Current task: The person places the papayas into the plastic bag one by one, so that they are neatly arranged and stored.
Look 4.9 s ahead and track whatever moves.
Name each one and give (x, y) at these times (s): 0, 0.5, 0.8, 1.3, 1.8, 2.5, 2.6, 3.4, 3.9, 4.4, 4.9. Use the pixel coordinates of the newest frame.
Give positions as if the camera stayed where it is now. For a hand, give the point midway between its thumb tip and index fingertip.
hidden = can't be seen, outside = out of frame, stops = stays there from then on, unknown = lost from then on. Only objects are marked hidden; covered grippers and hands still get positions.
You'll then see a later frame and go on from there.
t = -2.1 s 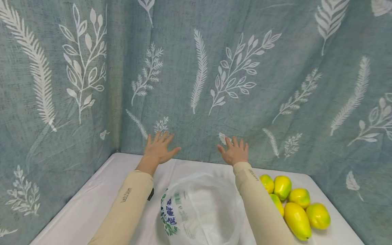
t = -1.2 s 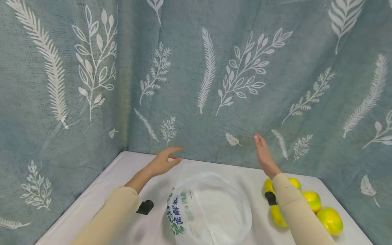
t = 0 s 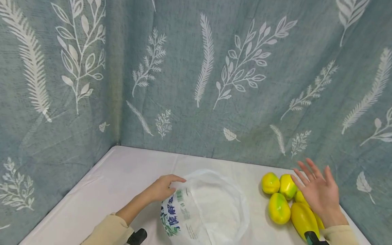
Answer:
yellow-green papaya: (319, 220) (319, 220) (319, 220) (319, 220) (319, 220) (319, 220) (319, 220) (326, 214) (327, 213) (327, 212) (328, 208)
right hand: (304, 161) (320, 171) (331, 178) (351, 190) (362, 201) (342, 208) (340, 208) (324, 209) (325, 209) (325, 209) (327, 206)

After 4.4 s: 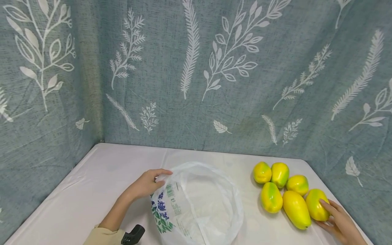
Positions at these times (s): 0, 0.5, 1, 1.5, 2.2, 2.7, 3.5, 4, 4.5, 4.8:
yellow-green papaya: (318, 205) (319, 201) (321, 200) (317, 191) (294, 179) (276, 174) (247, 172) (238, 173) (225, 178) (219, 181)
right hand: (315, 200) (317, 197) (320, 194) (314, 184) (290, 171) (271, 166) (243, 164) (233, 163) (220, 168) (214, 171)

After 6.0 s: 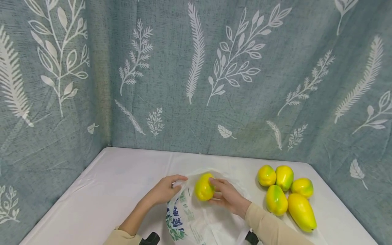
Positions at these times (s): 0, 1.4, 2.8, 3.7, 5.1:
right hand: (204, 178) (203, 178) (220, 172) (249, 162) (312, 175)

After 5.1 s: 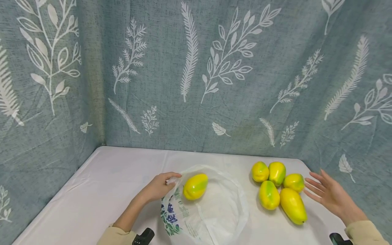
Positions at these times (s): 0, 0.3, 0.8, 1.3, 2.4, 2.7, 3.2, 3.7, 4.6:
long yellow papaya: (293, 206) (293, 206) (293, 206) (293, 206) (295, 205) (295, 205) (297, 203) (300, 197) (294, 186)
right hand: (303, 170) (306, 176) (302, 185) (291, 189) (285, 192) (286, 192) (289, 190) (292, 185) (284, 174)

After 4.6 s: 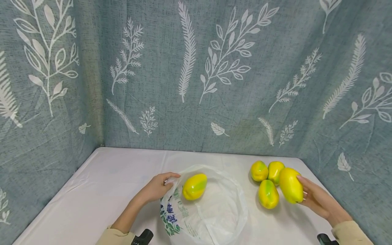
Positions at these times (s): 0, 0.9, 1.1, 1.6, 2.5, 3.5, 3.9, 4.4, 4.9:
long yellow papaya: (291, 186) (263, 181) (256, 181) (241, 183) (222, 193) (198, 210) (189, 215) (182, 212) (179, 213)
right hand: (283, 174) (257, 169) (250, 168) (236, 169) (214, 178) (190, 194) (181, 199) (177, 196) (177, 200)

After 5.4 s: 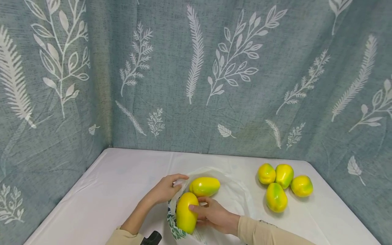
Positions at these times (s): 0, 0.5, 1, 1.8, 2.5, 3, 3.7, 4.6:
right hand: (185, 201) (189, 199) (207, 185) (234, 172) (258, 170) (275, 171) (290, 181) (280, 189)

